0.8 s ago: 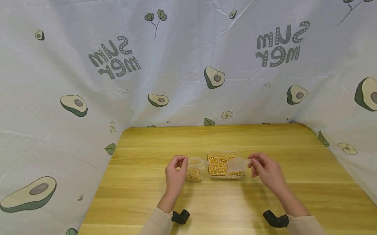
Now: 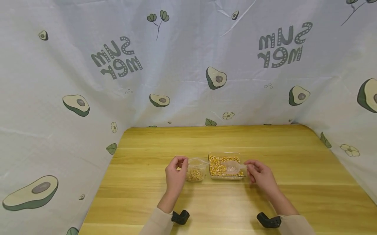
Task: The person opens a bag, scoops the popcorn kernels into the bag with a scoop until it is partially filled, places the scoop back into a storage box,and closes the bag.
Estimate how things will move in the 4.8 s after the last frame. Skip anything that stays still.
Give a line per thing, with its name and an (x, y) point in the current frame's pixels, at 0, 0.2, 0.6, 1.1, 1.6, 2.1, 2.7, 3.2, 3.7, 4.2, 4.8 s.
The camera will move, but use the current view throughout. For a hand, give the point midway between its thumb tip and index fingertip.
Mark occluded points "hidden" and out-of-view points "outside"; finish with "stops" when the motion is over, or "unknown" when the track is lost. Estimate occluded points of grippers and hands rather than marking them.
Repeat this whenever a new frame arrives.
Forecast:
translucent plastic scoop: (234, 167) (234, 167) (233, 167) (231, 167) (233, 166) (234, 165) (233, 163) (230, 160) (223, 158) (214, 159) (211, 159)
right hand: (254, 165) (254, 165) (254, 165) (253, 165) (255, 165) (258, 164) (259, 163) (255, 159) (248, 156) (239, 155) (236, 153)

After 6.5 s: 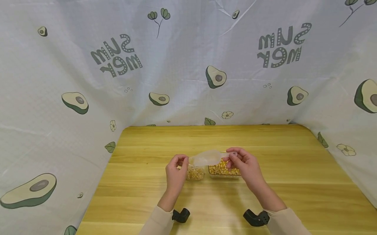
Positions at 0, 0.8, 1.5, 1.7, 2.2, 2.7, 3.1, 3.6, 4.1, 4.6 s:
translucent plastic scoop: (211, 157) (226, 156) (236, 160) (237, 162) (237, 163) (235, 164) (232, 164) stops
right hand: (236, 154) (252, 154) (261, 160) (261, 161) (259, 160) (255, 162) stops

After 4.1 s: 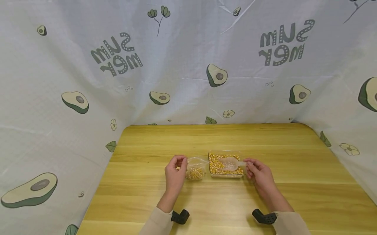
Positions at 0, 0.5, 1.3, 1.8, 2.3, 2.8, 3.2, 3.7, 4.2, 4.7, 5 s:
translucent plastic scoop: (231, 164) (231, 163) (232, 162) (233, 161) (231, 158) (224, 156) (215, 157) (213, 157) (211, 156) stops
right hand: (253, 163) (254, 163) (257, 163) (258, 161) (256, 158) (250, 153) (241, 153) (238, 152) (236, 151) stops

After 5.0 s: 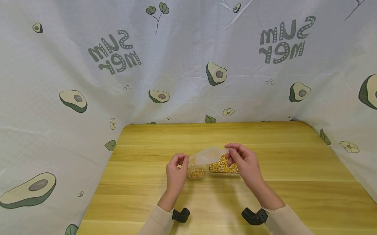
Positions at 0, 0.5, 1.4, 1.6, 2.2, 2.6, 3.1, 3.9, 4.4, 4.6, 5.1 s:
translucent plastic scoop: (210, 155) (211, 156) (226, 155) (229, 156) (235, 162) (234, 163) (230, 163) (230, 163) (231, 163) (232, 162) (231, 157)
right hand: (234, 149) (237, 150) (254, 153) (257, 154) (261, 159) (258, 161) (253, 162) (253, 163) (255, 162) (257, 161) (256, 156)

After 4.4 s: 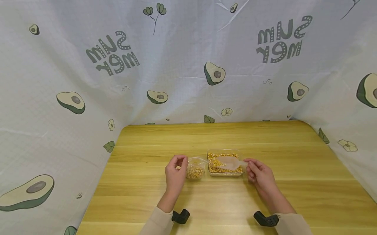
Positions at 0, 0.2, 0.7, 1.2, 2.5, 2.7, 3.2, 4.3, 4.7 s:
translucent plastic scoop: (230, 163) (231, 161) (229, 157) (220, 155) (208, 156) (206, 156) (205, 156) (230, 157) (229, 161)
right hand: (254, 162) (255, 160) (255, 156) (247, 152) (237, 151) (236, 150) (235, 150) (258, 156) (255, 158)

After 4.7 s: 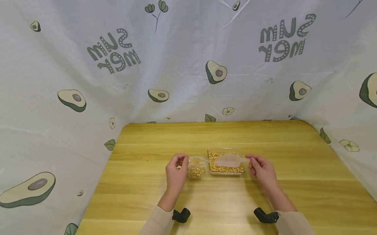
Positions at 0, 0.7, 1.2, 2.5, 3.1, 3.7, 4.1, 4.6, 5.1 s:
left hand: (195, 158) (195, 158) (194, 158) (199, 160) (197, 160) (197, 161) (200, 161) (201, 161) (205, 160)
right hand: (256, 158) (260, 155) (222, 153) (212, 157) (201, 160) (201, 160) (203, 161) (209, 159) (214, 159)

